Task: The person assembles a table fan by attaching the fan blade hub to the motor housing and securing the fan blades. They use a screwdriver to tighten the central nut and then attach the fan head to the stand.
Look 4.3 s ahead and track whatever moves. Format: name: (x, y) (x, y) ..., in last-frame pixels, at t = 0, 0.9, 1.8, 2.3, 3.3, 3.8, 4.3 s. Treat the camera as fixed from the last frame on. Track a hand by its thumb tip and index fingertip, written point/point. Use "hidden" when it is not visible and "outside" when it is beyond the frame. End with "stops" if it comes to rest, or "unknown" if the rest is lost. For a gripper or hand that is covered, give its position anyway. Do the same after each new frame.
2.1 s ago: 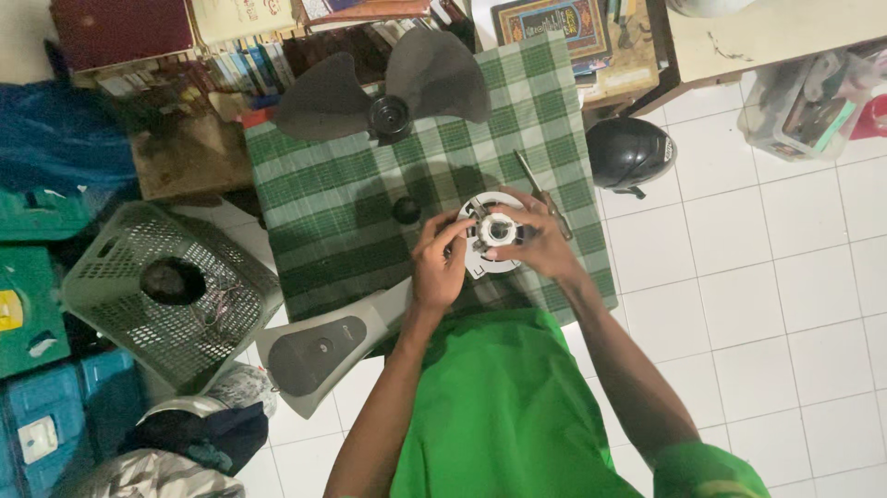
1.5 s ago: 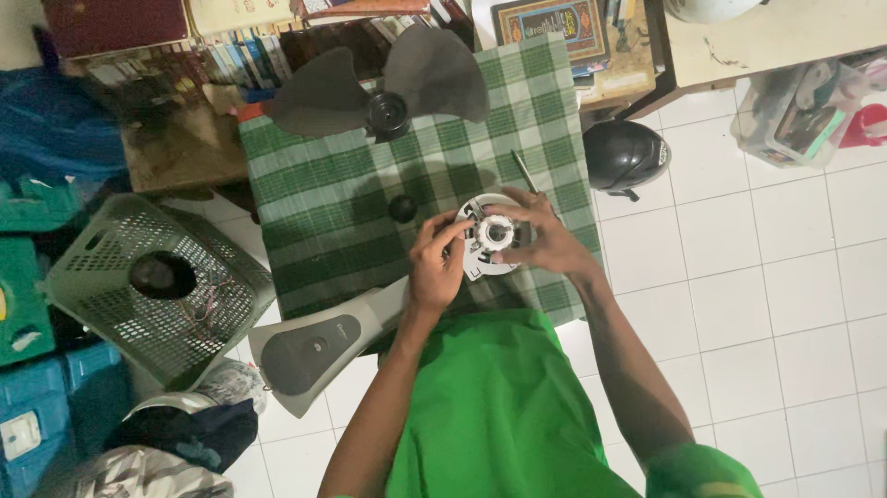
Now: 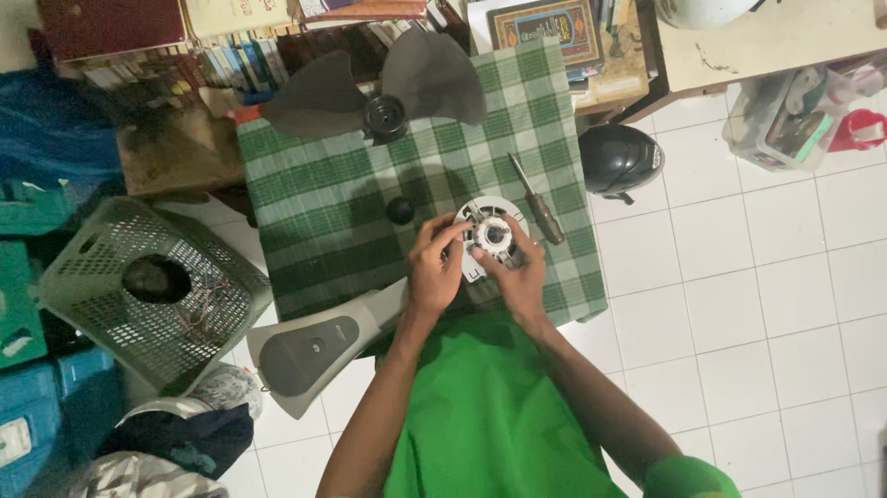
left hand: (460, 236)/(467, 223) (455, 233)/(444, 202) (460, 231)/(452, 209) stops
right hand: (472, 257)/(499, 216) (477, 260)/(489, 216) (495, 260)/(499, 214) (492, 253)/(498, 219) (497, 259)/(514, 233) (504, 299)/(506, 301) (504, 289)/(503, 293)

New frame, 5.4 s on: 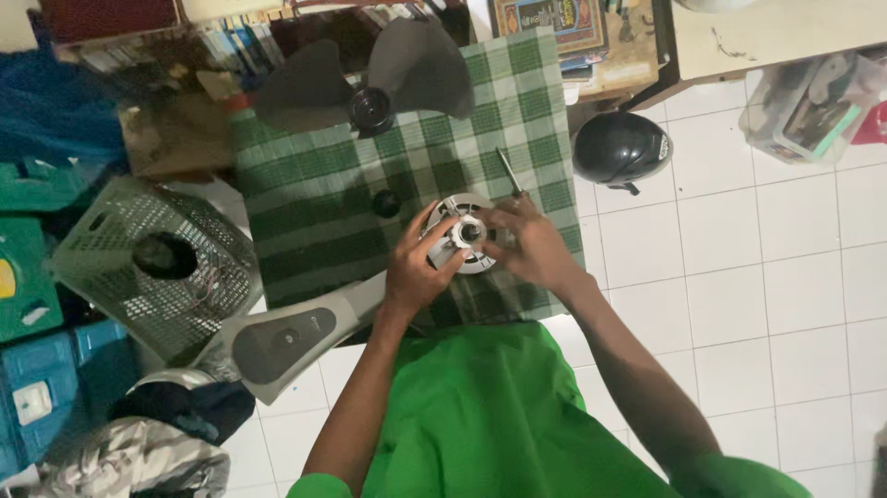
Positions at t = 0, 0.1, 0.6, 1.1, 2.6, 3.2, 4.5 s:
grey table fan body with motor housing: (359, 297) (359, 298) (356, 299) (349, 297) (349, 316) stops
brown-handled screwdriver: (514, 181) (514, 181) (514, 181) (514, 181) (512, 281) (509, 273) (527, 269)
right hand: (479, 250)/(479, 218) (475, 245)/(471, 218) (477, 244)/(471, 229) (480, 241)/(479, 221) (507, 294)/(517, 261) (497, 280)/(510, 246) (515, 274)/(531, 246)

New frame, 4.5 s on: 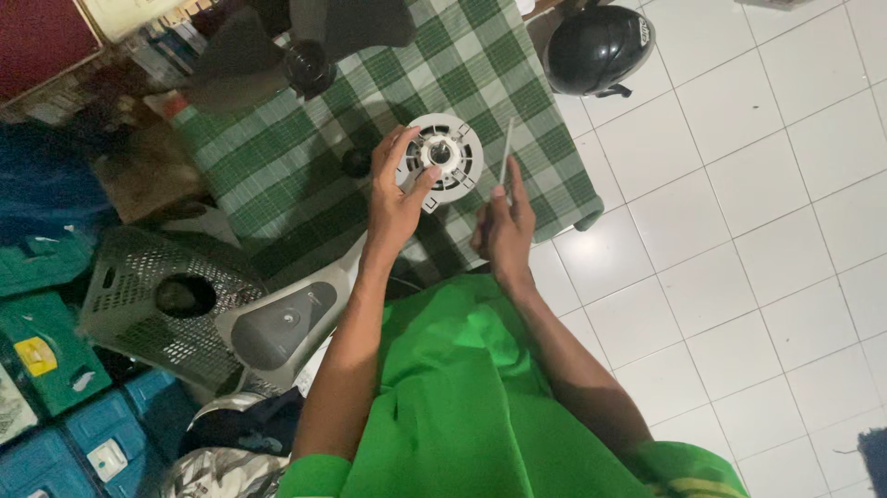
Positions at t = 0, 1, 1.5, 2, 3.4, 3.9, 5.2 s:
grey table fan body with motor housing: (342, 271) (346, 268) (348, 268) (342, 262) (354, 257) (363, 257) (374, 251)
brown-handled screwdriver: (502, 177) (456, 183) (504, 158) (502, 185) stops
grey two-bladed fan propeller: (306, 64) (306, 64) (306, 64) (306, 64) (538, 46) (624, 78) (450, 108)
left hand: (435, 174)/(418, 134) (438, 175)/(425, 141) (439, 175)/(426, 144) (433, 181)/(419, 156) (410, 185)/(402, 150) (418, 177)/(411, 146) (422, 164)/(408, 134)
right hand: (496, 191)/(508, 160) (460, 207)/(464, 172) (495, 178)/(518, 144) (470, 131)/(470, 97) (588, 42)/(561, 10) (696, 72)/(603, 76) (459, 96)/(481, 65)

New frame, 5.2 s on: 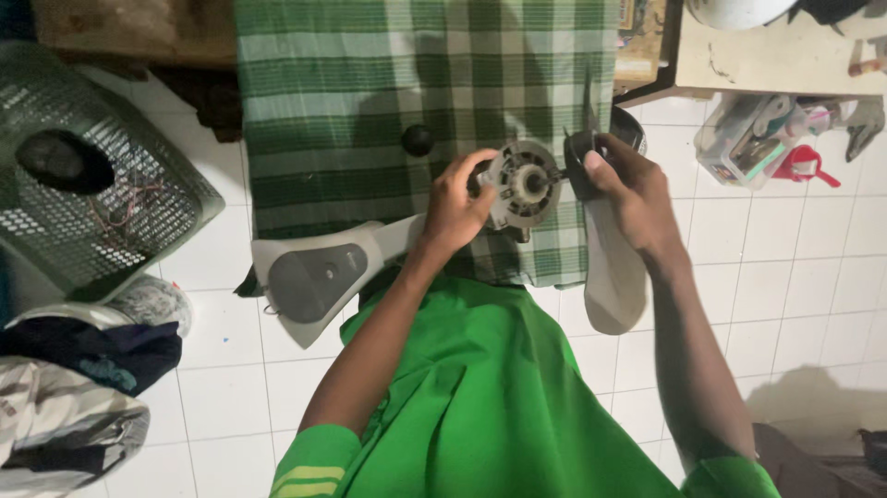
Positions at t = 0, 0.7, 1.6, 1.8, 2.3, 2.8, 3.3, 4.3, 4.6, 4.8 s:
grey two-bladed fan propeller: (586, 166) (573, 163) (561, 155) (555, 157) (552, 165) (541, 162) (540, 158) (535, 172) (538, 173) (546, 171)
left hand: (487, 184)/(492, 151) (489, 178)/(492, 146) (522, 191)/(525, 171) (533, 181)/(534, 170) (535, 180)/(531, 170) (529, 184)/(530, 176) (529, 181)/(526, 176) (518, 187)/(520, 177) (509, 194)/(520, 136) (523, 214)/(525, 158)
right hand: (590, 158)/(596, 136) (537, 176)/(591, 149) (537, 182)/(576, 131) (539, 198)/(561, 130) (534, 198)/(557, 150) (529, 199)/(557, 155) (521, 187)/(553, 159) (523, 214)/(552, 155) (524, 211)/(561, 140) (473, 158)/(486, 104)

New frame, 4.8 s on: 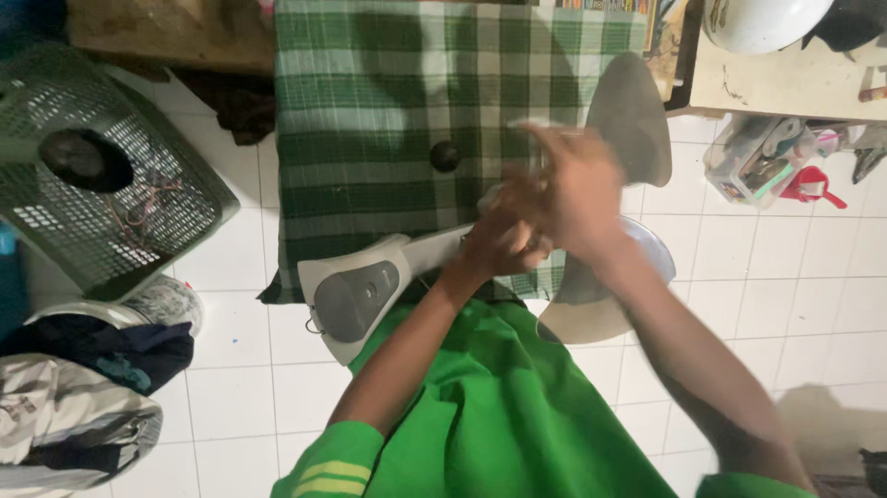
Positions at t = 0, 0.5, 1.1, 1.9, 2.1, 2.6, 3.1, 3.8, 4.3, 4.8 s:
grey two-bladed fan propeller: (589, 198) (581, 207) (576, 219) stops
round black blade cap nut: (445, 156) (435, 148) (478, 168) (577, 214) stops
right hand: (514, 180)/(532, 129) (427, 144)/(432, 136) (602, 246)/(602, 184) (577, 241)/(580, 197) (563, 231)/(591, 206) (596, 219)/(591, 255) (584, 242)/(594, 203) (572, 227)/(597, 224) (599, 222)/(591, 224) (575, 228)/(598, 217)

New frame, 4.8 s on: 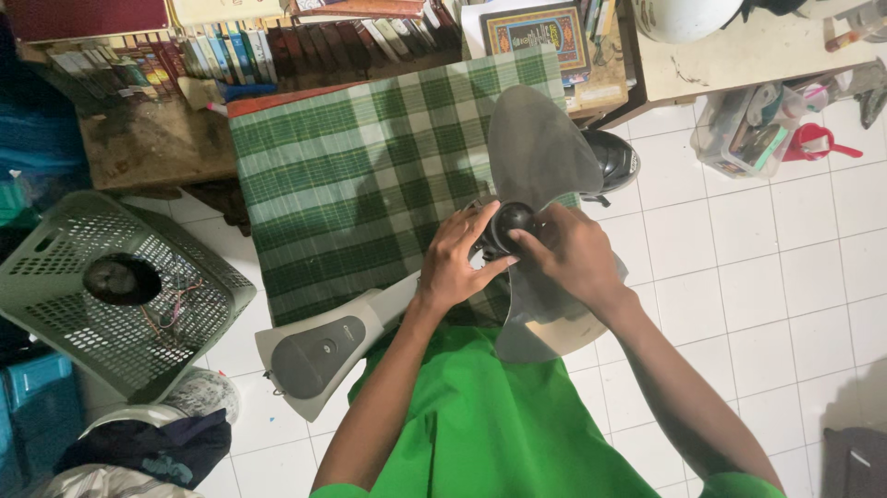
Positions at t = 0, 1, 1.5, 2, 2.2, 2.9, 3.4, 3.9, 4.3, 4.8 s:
left hand: (513, 261)/(494, 202) (514, 261)/(495, 202) (515, 261)/(496, 201) (514, 262)/(495, 202) (515, 262)/(496, 202) (515, 263)/(498, 203) (516, 261)/(497, 202) (516, 268)/(485, 190) (525, 258)/(503, 204) (531, 261)/(498, 203)
right hand: (515, 237)/(538, 221) (520, 234)/(547, 215) (534, 251)/(524, 204) (521, 250)/(525, 196) (514, 233)/(545, 219) (515, 229)/(554, 234) (506, 228)/(546, 226) (511, 233)/(542, 221) (514, 241)/(529, 209) (528, 246)/(526, 212)

